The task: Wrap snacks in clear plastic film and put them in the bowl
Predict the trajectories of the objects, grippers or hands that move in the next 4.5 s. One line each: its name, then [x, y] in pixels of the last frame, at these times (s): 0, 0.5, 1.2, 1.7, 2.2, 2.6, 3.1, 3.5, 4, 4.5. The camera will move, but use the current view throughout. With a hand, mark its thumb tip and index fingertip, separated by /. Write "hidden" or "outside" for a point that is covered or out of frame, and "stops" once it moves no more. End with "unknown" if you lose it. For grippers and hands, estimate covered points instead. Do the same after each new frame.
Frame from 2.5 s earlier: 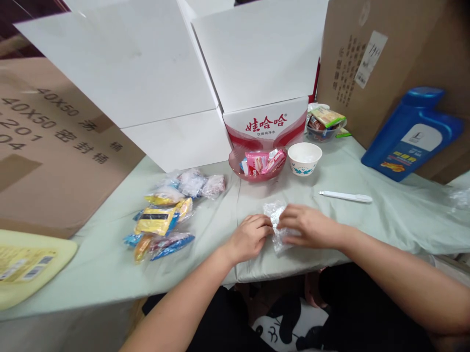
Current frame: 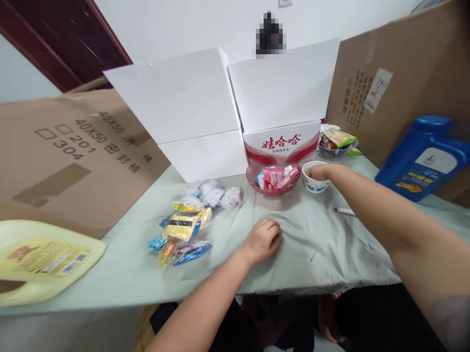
clear plastic film sheet: [232, 198] [234, 195] [285, 223] [284, 224] [294, 236] [287, 221] [300, 232] [295, 246] [299, 251] [300, 241]
reddish-brown snack packet: [232, 198] [234, 196] [283, 224] [282, 225] [293, 237] [300, 223] [301, 225] [298, 231] [298, 225] [294, 143]
white pen-shaped cutter: [346, 211] [346, 211] [357, 212] [359, 212] [366, 214] stops
left hand: [278, 235]/[282, 235] [239, 206]/[238, 197] [282, 231]/[283, 231] [283, 237]/[284, 212] [281, 234]/[290, 227] [260, 217]/[262, 217] [269, 246]/[277, 253] [275, 243]/[282, 226] [288, 266]/[284, 218] [287, 269]/[282, 225]
right hand: [304, 175]/[312, 180] [335, 200]/[334, 201] [348, 208]/[339, 205] [299, 233]/[286, 228] [296, 251]/[286, 222] [315, 212]/[312, 213] [322, 220]/[311, 215] [311, 256]/[304, 250] [306, 232]/[298, 216] [286, 147]/[289, 138]

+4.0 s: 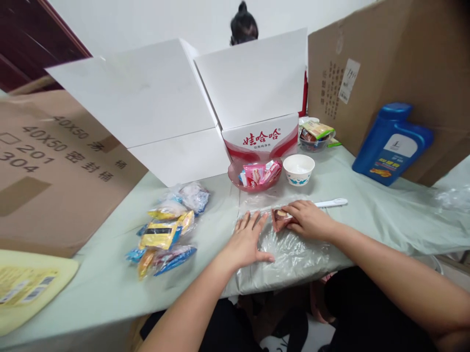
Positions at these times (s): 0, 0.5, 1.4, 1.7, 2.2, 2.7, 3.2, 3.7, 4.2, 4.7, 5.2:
clear plastic film sheet: [283, 244] [283, 235] [277, 235] [277, 233] [277, 232] [274, 229] [273, 225] [266, 220] [264, 219] [267, 214] [282, 216]
reddish-brown snack packet: [282, 219] [272, 138] [254, 162] stops
left hand: [274, 261]/[268, 214] [272, 264]/[267, 220] [244, 219]/[243, 221] [250, 283]/[253, 273] [245, 245]/[241, 246] [248, 227]/[245, 226] [240, 223]/[239, 223] [237, 205]/[232, 200] [228, 201]/[220, 195] [218, 197]/[212, 194] [269, 232]/[268, 213]
right hand: [289, 225]/[281, 211] [263, 143]/[266, 133] [294, 228]/[288, 210] [323, 259]/[317, 256] [313, 234]/[315, 230] [307, 238]/[300, 233] [300, 213]/[299, 213] [296, 206]/[296, 203] [297, 205]/[297, 204] [300, 202]/[302, 202] [320, 192]/[320, 191]

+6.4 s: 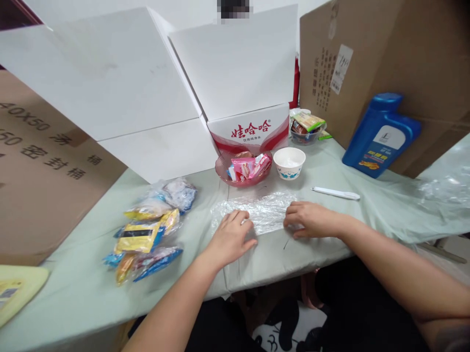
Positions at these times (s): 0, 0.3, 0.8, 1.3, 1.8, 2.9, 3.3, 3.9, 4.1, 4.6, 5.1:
clear plastic film sheet: [258, 210] [259, 214] [259, 212] [262, 209] [259, 211] [283, 235] [280, 227] [280, 229] [279, 229] [267, 219] [272, 224]
left hand: [253, 240]/[253, 228] [220, 243]/[228, 245] [221, 236]/[221, 239] [225, 212]/[226, 211] [232, 213]/[237, 208] [275, 278]/[299, 267] [279, 278]/[293, 248] [271, 253]/[274, 227] [269, 239]/[273, 227] [264, 235]/[270, 232] [257, 238]/[272, 235]
right hand: [295, 234]/[288, 229] [301, 226]/[298, 226] [304, 211]/[306, 212] [298, 197]/[297, 198] [282, 210]/[281, 204] [289, 224]/[282, 222] [274, 209]/[272, 204] [273, 209]/[274, 208] [272, 209]/[273, 208] [277, 250]/[274, 240] [277, 236]/[276, 239]

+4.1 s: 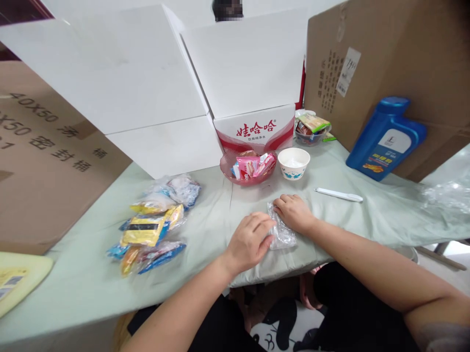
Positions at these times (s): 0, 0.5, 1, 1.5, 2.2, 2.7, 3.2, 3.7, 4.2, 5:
clear plastic film sheet: [281, 228] [270, 217] [275, 222] [275, 219] [268, 225] [272, 220] hidden hidden hidden hidden
clear plastic film sheet: [184, 190] [184, 190] [184, 190] [184, 190] [184, 190] [184, 190] [184, 190] [180, 187] [224, 199] [259, 221]
blue snack packet: [186, 192] [186, 192] [186, 192] [186, 192] [186, 192] [186, 192] [186, 192] [181, 189] [224, 200] [261, 222]
white pen-shaped cutter: [340, 195] [340, 195] [340, 195] [340, 195] [340, 195] [340, 195] [340, 195] [340, 195] [335, 192] [308, 210]
left hand: [273, 236]/[277, 226] [267, 233]/[272, 231] [260, 236]/[275, 234] [261, 233]/[273, 217] [257, 226]/[264, 225] [257, 224]/[263, 225] [260, 226]/[264, 226] [206, 198]/[199, 184] [214, 201]/[222, 198] [253, 231]/[255, 219]
right hand: [275, 208]/[275, 207] [280, 248]/[276, 238] [280, 234]/[279, 237] [277, 210]/[277, 211] [266, 239]/[263, 213] [276, 220]/[270, 220] [279, 156]/[290, 163] [317, 188]/[322, 187] [323, 189]/[320, 187] [280, 223]/[271, 224]

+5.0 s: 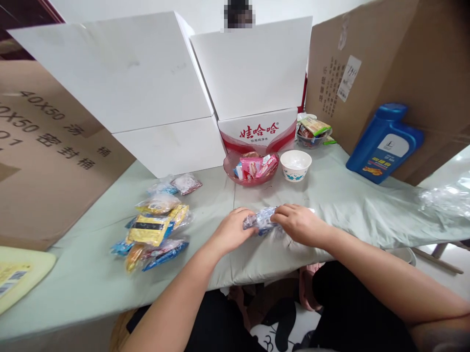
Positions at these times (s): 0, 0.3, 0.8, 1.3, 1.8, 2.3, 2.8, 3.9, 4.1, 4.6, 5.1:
clear plastic film sheet: [262, 220] [263, 221] [268, 216] [267, 235] [272, 237] [280, 239] [275, 233] [267, 229] [263, 225] [273, 240] [275, 237]
blue snack packet: [264, 221] [267, 222] [269, 217] [271, 217] [272, 217] [270, 209] [244, 153] [240, 167] stops
white pen-shaped cutter: [310, 210] [326, 204] [333, 203] stops
left hand: [256, 230]/[258, 219] [251, 223]/[250, 218] [243, 219]/[243, 216] [250, 269]/[256, 262] [260, 227]/[264, 206] [269, 239]/[254, 204] [273, 239]/[256, 209] [246, 219]/[244, 219] [253, 291]/[254, 263] [237, 274]/[242, 275] [241, 224]/[242, 221]
right hand: [283, 223]/[274, 224] [301, 203]/[299, 197] [303, 200]/[298, 200] [299, 238]/[292, 236] [289, 230]/[290, 222] [284, 214]/[271, 205] [247, 147]/[241, 139] [295, 240]/[288, 222] [312, 274]/[294, 252] [330, 264]/[326, 269] [302, 218]/[299, 218]

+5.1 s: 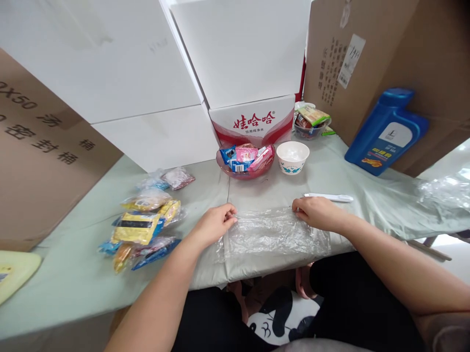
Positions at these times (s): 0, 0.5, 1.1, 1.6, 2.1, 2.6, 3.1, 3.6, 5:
clear plastic film sheet: [270, 232] [277, 231] [264, 213] [263, 211] [265, 214] [260, 211] [259, 209] [265, 239] [261, 229]
left hand: [236, 219]/[236, 217] [254, 228]/[257, 221] [257, 228]/[258, 206] [232, 244]/[233, 243] [225, 213]/[227, 213] [237, 211]/[237, 199] [253, 233]/[253, 214] [280, 252]/[287, 251] [248, 226]/[253, 221]
right hand: [299, 213]/[295, 213] [297, 211]/[295, 212] [285, 259]/[270, 217] [303, 222]/[300, 223] [305, 204]/[302, 206] [282, 221]/[276, 202] [302, 208]/[296, 211] [310, 278]/[269, 220] [276, 243]/[270, 242]

